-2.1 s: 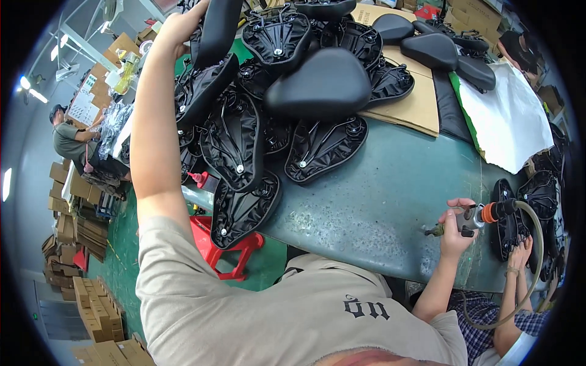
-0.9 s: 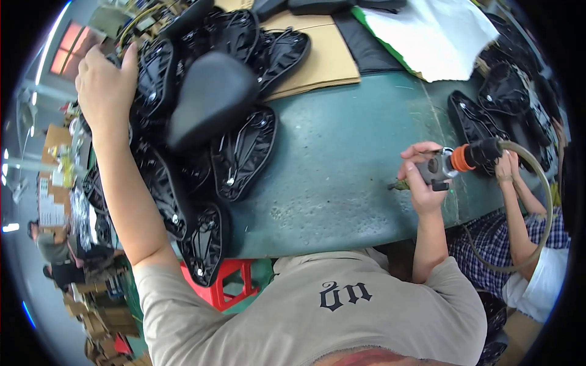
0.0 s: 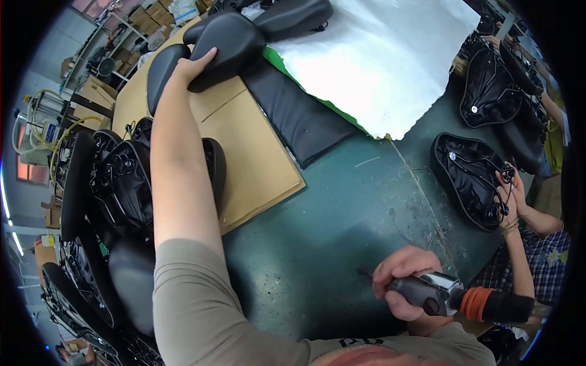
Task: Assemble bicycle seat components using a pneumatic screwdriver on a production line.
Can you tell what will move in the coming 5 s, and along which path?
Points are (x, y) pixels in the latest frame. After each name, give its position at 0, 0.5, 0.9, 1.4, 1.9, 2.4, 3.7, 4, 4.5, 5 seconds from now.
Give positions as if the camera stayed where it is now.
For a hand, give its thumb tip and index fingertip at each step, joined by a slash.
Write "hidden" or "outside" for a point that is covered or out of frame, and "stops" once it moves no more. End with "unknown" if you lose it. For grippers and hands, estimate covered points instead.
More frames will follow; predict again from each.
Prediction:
pneumatic screwdriver: (435, 293) (417, 270) outside outside (325, 358) (274, 329) outside outside outside outside
black bicycle seat: (224, 46) (286, 86) (320, 293) (328, 322) (331, 334) (330, 339) (309, 328) stops
left hand: (214, 54)/(184, 65) (282, 120)/(273, 103) (293, 321)/(296, 322) (295, 333)/(287, 315) (299, 333)/(295, 323) (295, 334)/(289, 321) (293, 326)/(298, 320) stops
right hand: (381, 295)/(397, 270) (372, 280)/(382, 265) outside outside (277, 343)/(272, 333) (260, 343)/(259, 337) outside outside outside outside

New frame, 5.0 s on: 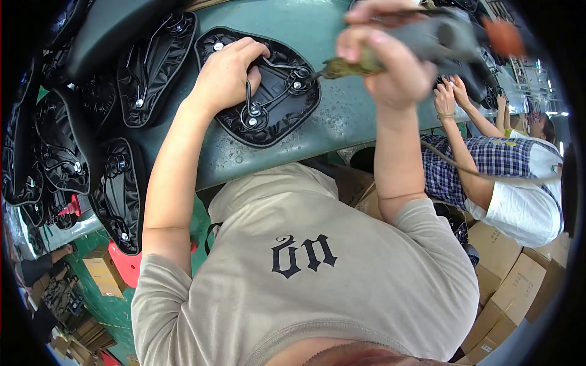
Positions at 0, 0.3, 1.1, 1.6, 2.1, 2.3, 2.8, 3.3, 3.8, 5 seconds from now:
pneumatic screwdriver: (430, 44) (472, 106) (410, 77) (461, 99) (402, 52) (399, 50) (389, 49) (365, 43) (347, 42) (381, 46)
black bicycle seat: (262, 88) (276, 80) (277, 86) (281, 81) (210, 34) hidden (39, 260) (44, 233) (36, 230) (28, 234)
left hand: (255, 66)/(264, 53) (276, 72)/(268, 50) (278, 74)/(273, 59) (275, 81)/(269, 54) (175, 57)/(142, 45) unknown
right hand: (375, 37)/(376, 4) (450, 101)/(453, 43) (360, 78)/(373, 58) (425, 88)/(439, 54) (362, 56)/(367, 41) (365, 51)/(369, 36) (354, 48)/(356, 34) (330, 48)/(334, 32) (309, 50)/(315, 33) (365, 54)/(368, 52)

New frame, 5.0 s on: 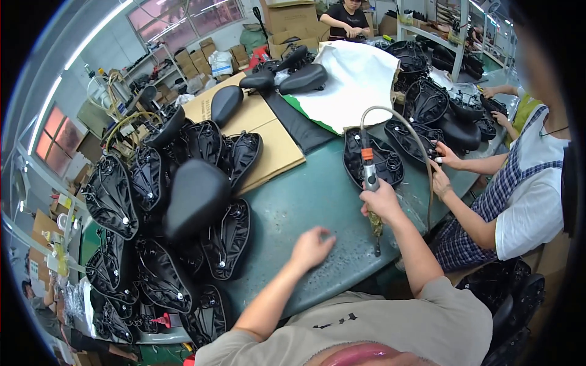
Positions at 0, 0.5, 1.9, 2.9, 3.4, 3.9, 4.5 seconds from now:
pneumatic screwdriver: (370, 178) (331, 249) (275, 180) (371, 188) (356, 190) (357, 183) (375, 204)
black bicycle seat: (374, 160) (334, 226) (322, 267) (309, 240) (314, 240) (316, 237) (316, 235)
left hand: (331, 237)/(323, 231) (296, 220)/(290, 217) (291, 249)/(289, 244) (302, 227)/(306, 216) (302, 226)/(306, 217) (304, 228)/(305, 216) (311, 233)/(298, 222)
right hand: (362, 192)/(365, 188) (339, 273)/(327, 262) (266, 202)/(268, 195) (345, 195)/(345, 174) (330, 201)/(331, 182) (334, 193)/(334, 172) (364, 208)/(352, 187)

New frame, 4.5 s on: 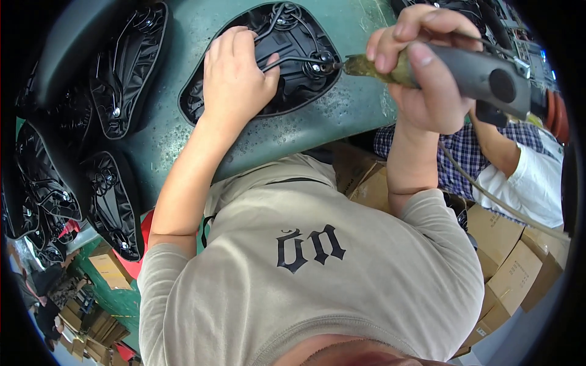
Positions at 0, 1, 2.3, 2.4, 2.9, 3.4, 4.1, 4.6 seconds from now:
pneumatic screwdriver: (472, 81) (461, 73) (411, 49) (409, 47) (388, 26) outside (233, 18) (228, 20)
black bicycle seat: (267, 66) (274, 62) (33, 244) (31, 243) (36, 264) hidden hidden hidden
left hand: (269, 59)/(253, 39) (255, 76)/(236, 56) (38, 234)/(41, 248) (37, 234)/(41, 247) unknown
right hand: (436, 66)/(445, 23) (420, 54)/(433, 35) (366, 35)/(376, 25) (363, 37)/(373, 24) (339, 27)/(351, 6) outside (215, 23)/(217, 12) (212, 25)/(214, 17)

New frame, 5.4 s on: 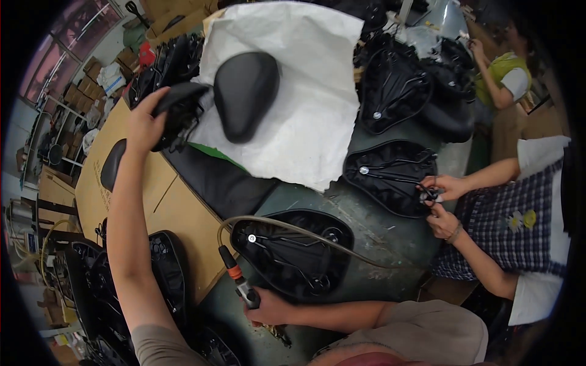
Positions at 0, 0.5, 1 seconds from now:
pneumatic screwdriver: (247, 295) (257, 321) (355, 350)
black bicycle seat: (179, 114) (193, 230) (304, 350)
left hand: (163, 110)/(166, 88) (142, 242)/(126, 219) outside
right hand: (246, 312)/(242, 302) (259, 342)/(250, 330) (342, 360)/(334, 355)

